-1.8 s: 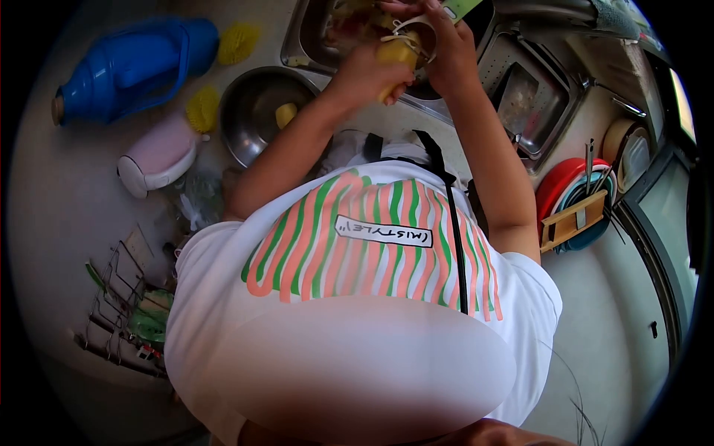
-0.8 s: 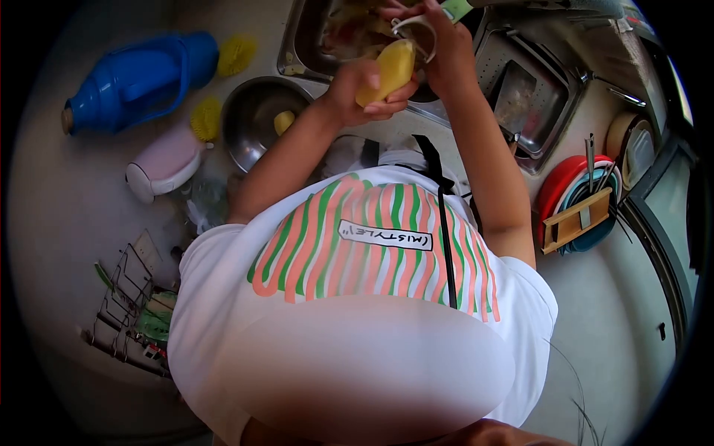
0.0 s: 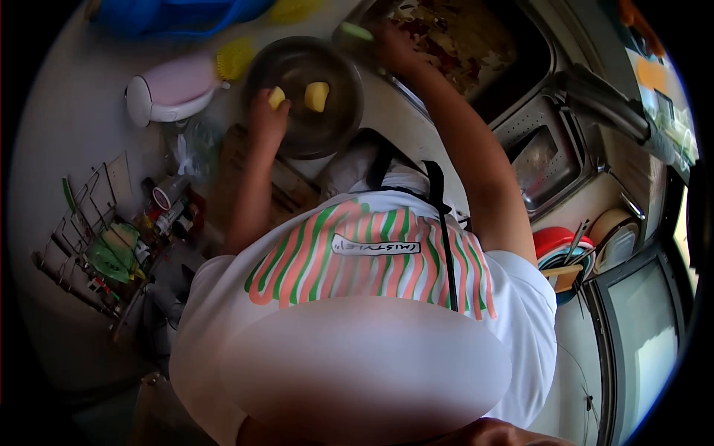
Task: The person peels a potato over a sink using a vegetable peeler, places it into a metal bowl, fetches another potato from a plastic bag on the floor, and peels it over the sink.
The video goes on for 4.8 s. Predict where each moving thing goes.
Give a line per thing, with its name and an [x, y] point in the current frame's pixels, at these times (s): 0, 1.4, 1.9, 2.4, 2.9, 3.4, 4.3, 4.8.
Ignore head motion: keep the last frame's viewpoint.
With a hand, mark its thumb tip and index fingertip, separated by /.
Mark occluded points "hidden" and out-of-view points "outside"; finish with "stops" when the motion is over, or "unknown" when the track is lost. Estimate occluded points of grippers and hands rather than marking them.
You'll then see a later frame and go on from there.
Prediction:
elongated peeled potato: [276, 99] [292, 109] stops
round yellow potato: hidden [418, 59] [427, 63] [440, 70] [441, 79] [429, 88] [437, 86] [423, 71]
green-handled vegetable peeler: [366, 37] [479, 61] [406, 64] [470, 72] [486, 79] [513, 52] [474, 69] [516, 74]
left hand: [289, 96]/[273, 89] [364, 77]/[367, 68] [359, 82]/[366, 71] [452, 35]/[451, 52] [434, 43]/[455, 58] [424, 40]/[456, 78] [424, 39]/[453, 53] [410, 35]/[437, 54]
right hand: [360, 45]/[363, 28] [464, 60]/[472, 60] [411, 70]/[408, 53] [434, 88]/[454, 48] [458, 63]/[453, 57] [494, 45]/[497, 53] [451, 56]/[456, 56] [509, 52]/[505, 55]

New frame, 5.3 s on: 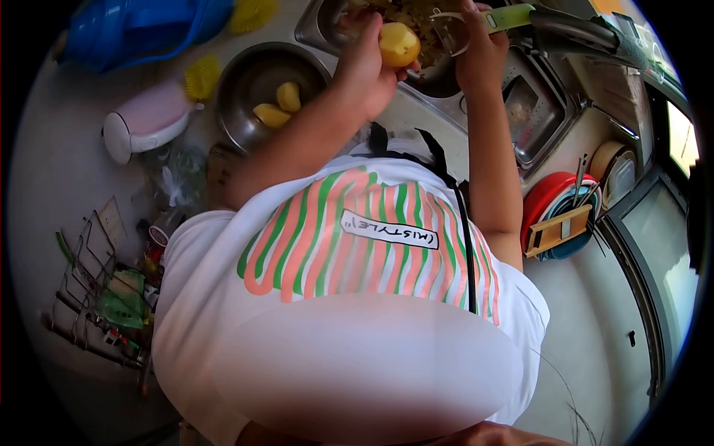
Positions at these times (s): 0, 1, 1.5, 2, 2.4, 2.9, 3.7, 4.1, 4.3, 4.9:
round yellow potato: [398, 45] [410, 38] [409, 40] [410, 46] [407, 44] [410, 42] [415, 52] [410, 47] [414, 56] [419, 47]
green-handled vegetable peeler: [480, 22] [473, 14] [443, 22] [446, 26] [443, 25] [471, 25] [447, 33] [452, 31] [486, 21] [459, 34]
left hand: [376, 16]/[402, 23] [396, 11]/[412, 12] [425, 70]/[412, 41] [429, 73]/[418, 41] [427, 81]/[417, 45] [442, 66]/[414, 6] [441, 90]/[434, 55] [434, 81]/[430, 60] [430, 96]/[434, 65] [439, 84]/[428, 44]
right hand: outside/[463, 5] [467, 2]/[459, 11] [416, 1]/[419, 8] outside/[432, 7] [420, 4]/[422, 13] outside [427, 3]/[430, 12] [446, 6]/[446, 11] [465, 5]/[465, 12] [443, 8]/[441, 7]

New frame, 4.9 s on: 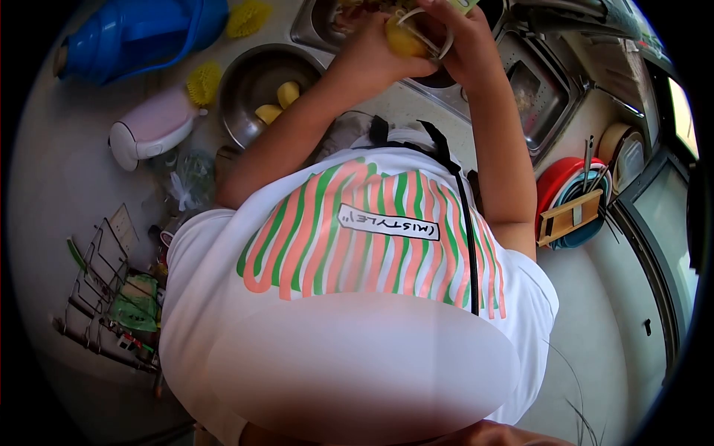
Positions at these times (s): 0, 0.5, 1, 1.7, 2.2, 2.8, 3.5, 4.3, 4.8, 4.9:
round yellow potato: [408, 36] [401, 38] [418, 46] [409, 39] [404, 51] [397, 38] [398, 33] [396, 23] [404, 40] [407, 47]
green-handled vegetable peeler: [445, 18] [480, 13] [443, 23] [478, 9] [464, 2] [438, 6] [468, 9] [464, 12] [471, 15] [442, 21]
left hand: [431, 71]/[417, 33] [429, 72]/[396, 27] [441, 79]/[427, 65] [435, 82]/[427, 17] [425, 84]/[414, 42] [427, 70]/[400, 15] [416, 51]/[393, 11] [404, 34]/outside [427, 62]/[423, 45] [432, 73]/[429, 56]
right hand: outside outside/[463, 3] [417, 6]/[413, 14] outside outside/[438, 3] outside outside outside outside [429, 3]/[432, 8]

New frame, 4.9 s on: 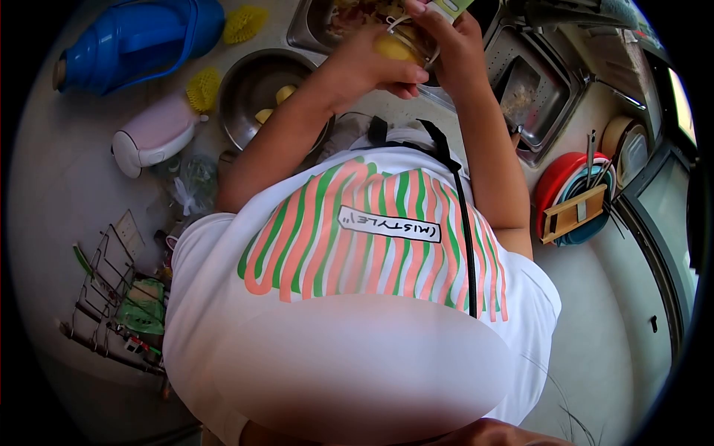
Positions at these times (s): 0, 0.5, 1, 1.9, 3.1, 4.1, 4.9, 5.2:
green-handled vegetable peeler: [433, 19] [435, 18] [479, 15] [431, 17] [441, 17] [429, 19] [424, 13] [462, 3]
left hand: [425, 72]/[422, 55] [407, 50]/[412, 35] [412, 79]/[407, 40] [409, 58]/[389, 18] [414, 72]/[403, 27] [426, 67]/[416, 36] [426, 63]/[402, 16] [409, 73]/[387, 37]
right hand: [419, 2]/[422, 7] outside outside/[451, 6] outside/[411, 8] outside outside/[406, 17] outside outside

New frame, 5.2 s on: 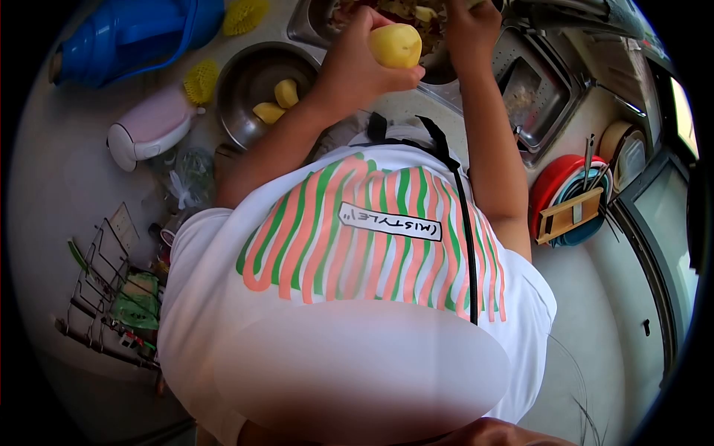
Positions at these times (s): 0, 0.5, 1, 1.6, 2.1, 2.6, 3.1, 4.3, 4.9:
round yellow potato: [395, 46] [397, 49] [397, 42] [405, 44] [406, 41] [389, 37] [397, 38] [390, 31] [405, 42]
green-handled vegetable peeler: [469, 3] [485, 9] [470, 9] [462, 13] [429, 19] [448, 9] [470, 0] [470, 2] [466, 11]
left hand: [413, 71]/[392, 34] [422, 80]/[404, 43] [415, 57]/[409, 29] [430, 78]/[414, 33] [428, 81]/[423, 45] [411, 65]/[394, 24] [414, 70]/[397, 22] [412, 61]/[401, 29] [432, 74]/[419, 50]
right hand: outside outside/[457, 1] outside outside outside/[397, 10] outside outside outside outside

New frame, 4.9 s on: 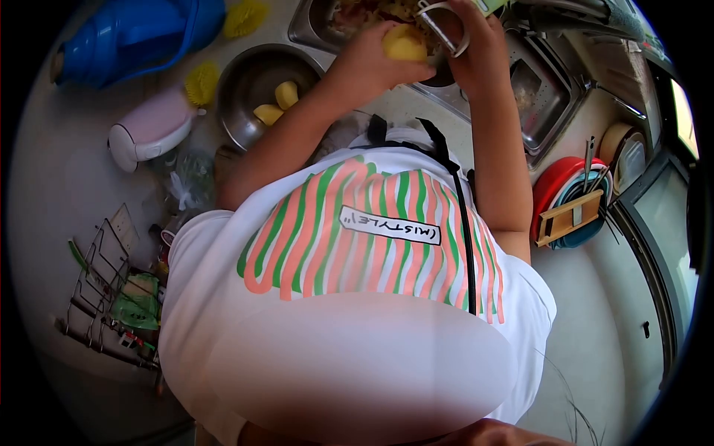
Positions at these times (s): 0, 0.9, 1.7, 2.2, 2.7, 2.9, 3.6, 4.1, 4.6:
round yellow potato: [405, 45] [410, 51] [401, 37] [400, 44] [400, 53] [401, 49] [465, 0] outside [404, 19]
green-handled vegetable peeler: [466, 13] [447, 15] [473, 9] [441, 10] [443, 9] [484, 28] [524, 25] [528, 43] [555, 58]
left hand: [432, 77]/[419, 53] [428, 79]/[418, 41] [416, 57]/[402, 24] [421, 70]/[415, 54] [388, 16]/[436, 46] [393, 19]/[442, 30] outside outside [409, 33]/[406, 4]
right hand: outside outside/[435, 1] outside outside [433, 18]/[433, 7] [463, 28]/[459, 19] [514, 26]/[524, 28] [520, 40]/[527, 39] [543, 51]/[533, 49]

